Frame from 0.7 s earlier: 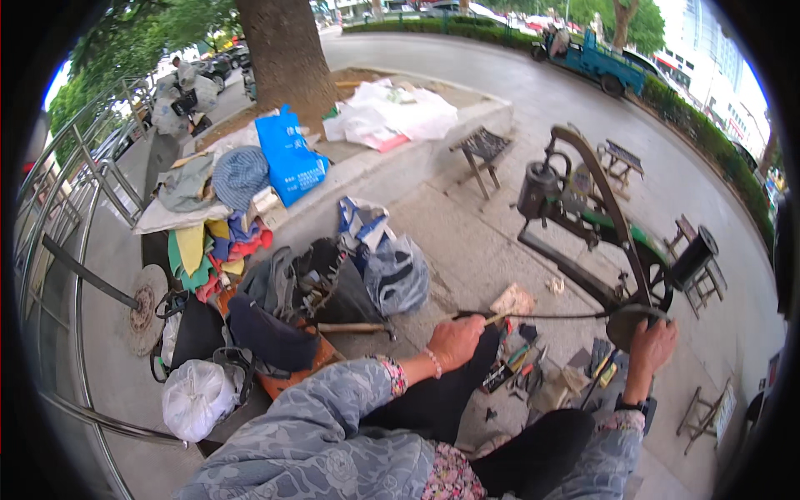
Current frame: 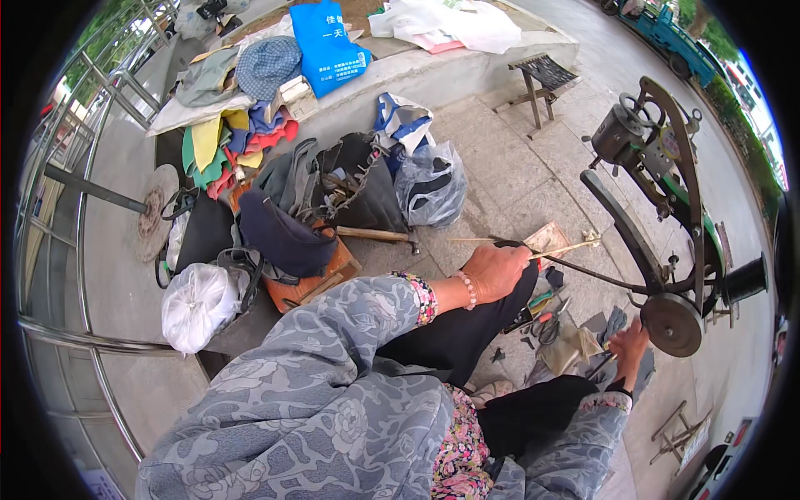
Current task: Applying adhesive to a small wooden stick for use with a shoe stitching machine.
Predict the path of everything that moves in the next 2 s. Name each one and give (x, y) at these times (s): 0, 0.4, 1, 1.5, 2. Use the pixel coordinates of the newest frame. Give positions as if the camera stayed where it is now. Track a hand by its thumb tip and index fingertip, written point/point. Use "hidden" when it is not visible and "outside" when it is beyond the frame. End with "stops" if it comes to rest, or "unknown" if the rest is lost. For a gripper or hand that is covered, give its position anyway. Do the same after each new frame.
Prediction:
thin wooden stick: (556, 250) (556, 251) (525, 227) hidden hidden
left hand: (521, 263)/(521, 256) (524, 264)/(523, 259) (508, 243)/(506, 239) (380, 333)/(377, 333) (338, 261)/(342, 235)
right hand: (640, 317)/(630, 325) (693, 335)/(680, 345) (598, 374)/(599, 372) (607, 392)/(607, 387) (610, 395)/(609, 388)

